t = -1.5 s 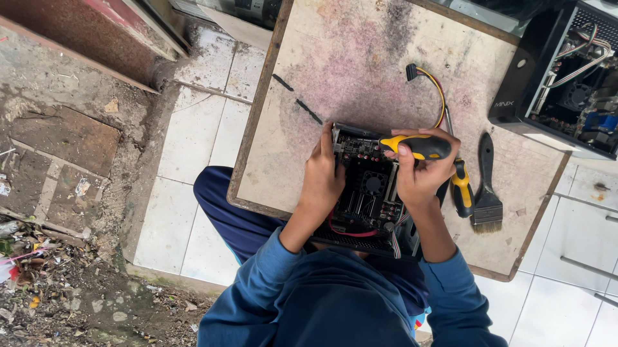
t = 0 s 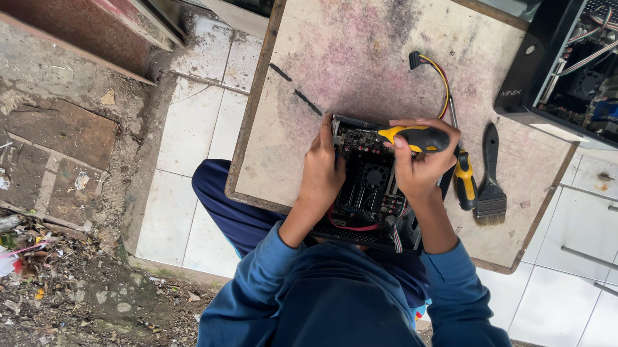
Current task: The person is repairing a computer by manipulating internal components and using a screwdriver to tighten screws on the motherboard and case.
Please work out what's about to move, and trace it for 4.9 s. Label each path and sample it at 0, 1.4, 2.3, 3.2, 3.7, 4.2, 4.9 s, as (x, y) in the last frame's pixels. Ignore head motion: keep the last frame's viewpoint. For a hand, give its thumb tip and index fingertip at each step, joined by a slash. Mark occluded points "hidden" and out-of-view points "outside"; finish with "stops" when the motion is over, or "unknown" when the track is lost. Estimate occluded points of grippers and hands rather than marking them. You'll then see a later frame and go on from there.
yellow and black screwdriver with black end: (404, 138) (392, 149) (434, 176) (406, 161) (400, 160) (396, 159) (392, 167)
left hand: (334, 158)/(327, 115) (334, 159)/(328, 115) (361, 149)/(356, 126) (330, 137)/(329, 126) stops
right hand: (399, 130)/(421, 121) (375, 146)/(403, 134) (438, 188)/(466, 170) (397, 161)/(420, 153) (392, 160)/(414, 149) (385, 159)/(409, 146) (384, 175)/(400, 157)

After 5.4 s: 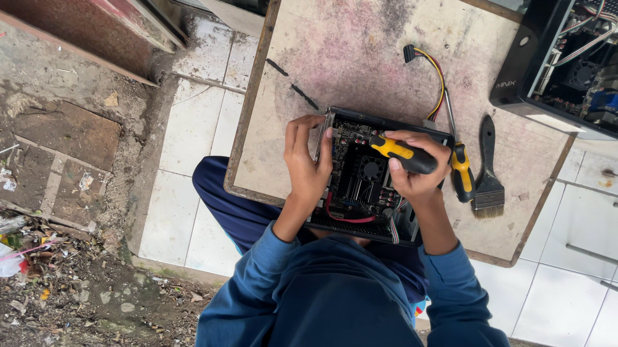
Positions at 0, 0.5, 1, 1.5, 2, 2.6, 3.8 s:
yellow and black screwdriver with black end: (394, 151) (392, 148) (391, 147) (393, 148) (399, 150) (399, 154) (491, 239)
left hand: (327, 128)/(324, 117) (329, 128)/(324, 116) (329, 130)/(325, 116) (329, 130)/(325, 116) (329, 130)/(325, 116) (328, 130)/(326, 116) (345, 133)/(342, 137)
right hand: (390, 158)/(407, 143) (388, 152)/(404, 141) (386, 150)/(403, 139) (389, 151)/(406, 140) (396, 155)/(414, 142) (395, 158)/(412, 145) (515, 267)/(535, 244)

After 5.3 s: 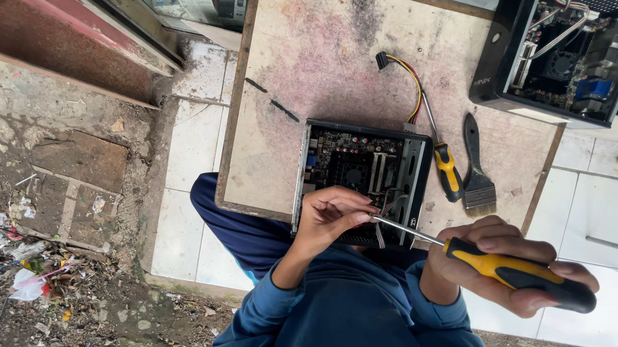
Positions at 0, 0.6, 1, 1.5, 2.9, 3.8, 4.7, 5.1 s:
yellow and black screwdriver with black end: (488, 264) (481, 250) (464, 232) (435, 220) (445, 232) (418, 236) (457, 136) (435, 143)
left hand: (368, 219)/(369, 203) (370, 216)/(373, 204) (351, 195)/(354, 185) (354, 200)/(351, 173) (362, 211)/(360, 190) (356, 196)/(360, 185) (354, 194)/(354, 182) (349, 189)/(349, 170)
right hand: (543, 306)/(550, 263) (542, 290)/(544, 250) (532, 266)/(531, 234) (514, 246)/(515, 216) (516, 265)/(518, 234) (462, 273)/(474, 243) (465, 144)/(487, 141) (440, 182)/(463, 148)

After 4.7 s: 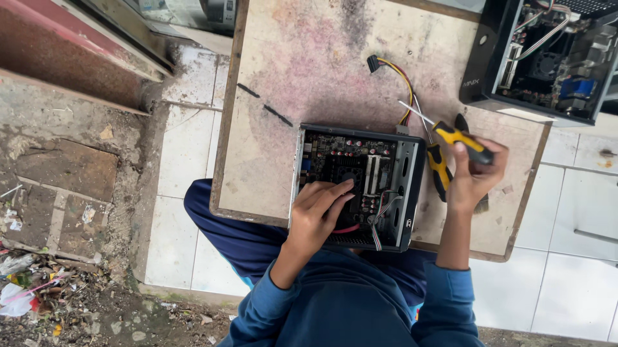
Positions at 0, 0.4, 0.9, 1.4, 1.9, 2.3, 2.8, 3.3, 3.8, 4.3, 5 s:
yellow and black screwdriver with black end: (452, 137) (428, 144) (402, 101) stops
yellow and black screwdriver with yellow end cap: (436, 158) (436, 158) (534, 186) (505, 251) (501, 250) (497, 252) (497, 255) (436, 205) (325, 157) (309, 142) (298, 142)
left hand: (350, 195)/(350, 184) (345, 191)/(345, 172) (351, 204)/(331, 172) (357, 223)/(339, 178) (360, 227)/(346, 187) (364, 231)/(364, 202) (360, 225)/(366, 206) (311, 176)/(285, 150) (315, 163)/(295, 136) (313, 165)/(296, 135) (313, 167)/(296, 137)
right hand: (458, 144)/(480, 141) (435, 182)/(457, 148) (560, 205)/(585, 211) (557, 281)/(596, 241) (560, 283)/(585, 241) (547, 290)/(555, 249) (545, 295)/(561, 257) (474, 225)/(508, 197) (371, 157)/(398, 138) (358, 147)/(381, 127) (356, 145)/(382, 126)

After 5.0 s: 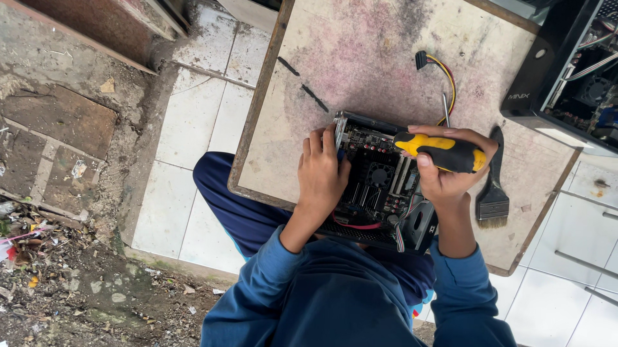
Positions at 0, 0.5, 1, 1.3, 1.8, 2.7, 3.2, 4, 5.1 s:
yellow and black screwdriver with yellow end cap: (429, 149) (425, 134) (406, 142) (402, 117) (404, 159) (411, 131) (394, 134) (382, 139) (398, 141)
left hand: (342, 161)/(332, 127) (348, 158)/(332, 127) (367, 149)/(349, 117) (390, 136)/(380, 115) (402, 179)/(404, 133) (404, 150)/(411, 113) (388, 140)/(383, 121) (389, 153)/(384, 130) (395, 147)/(401, 131)
right hand: (415, 149)/(446, 133) (407, 133)/(433, 115) (385, 140)/(419, 121) (376, 138)/(416, 99) (380, 171)/(426, 149) (414, 141)/(430, 119) (383, 135)/(409, 129) (402, 128)/(403, 135) (418, 152)/(408, 126)

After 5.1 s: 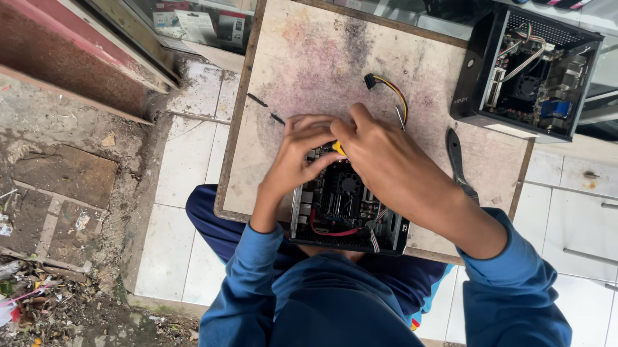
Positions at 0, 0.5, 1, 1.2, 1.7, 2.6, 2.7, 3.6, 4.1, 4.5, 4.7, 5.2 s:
yellow and black screwdriver with yellow end cap: (340, 147) (341, 151) (321, 159) (316, 164) (328, 154) (342, 150) (343, 142) (343, 135) (341, 144) (342, 134) (348, 135) (470, 164)
left hand: (346, 155)/(347, 140) (318, 139)/(323, 127) (313, 160)/(319, 139) (328, 161)/(322, 146) (337, 160)/(334, 132) (349, 167)/(339, 139) (348, 153)/(340, 149) (338, 151)/(340, 137) (342, 151)/(338, 144) (337, 155)/(338, 136) (339, 161)/(333, 133) (320, 156)/(322, 151)
right hand: (359, 155)/(346, 134) (343, 146)/(365, 165) (344, 156)/(325, 155) (342, 159)/(324, 151) (362, 162)/(328, 142) (336, 134)/(365, 143) (333, 146)/(356, 128) (375, 139)/(323, 124) (328, 135)/(353, 127) (346, 150)/(329, 137) (339, 157)/(334, 139) (471, 164)/(501, 153)

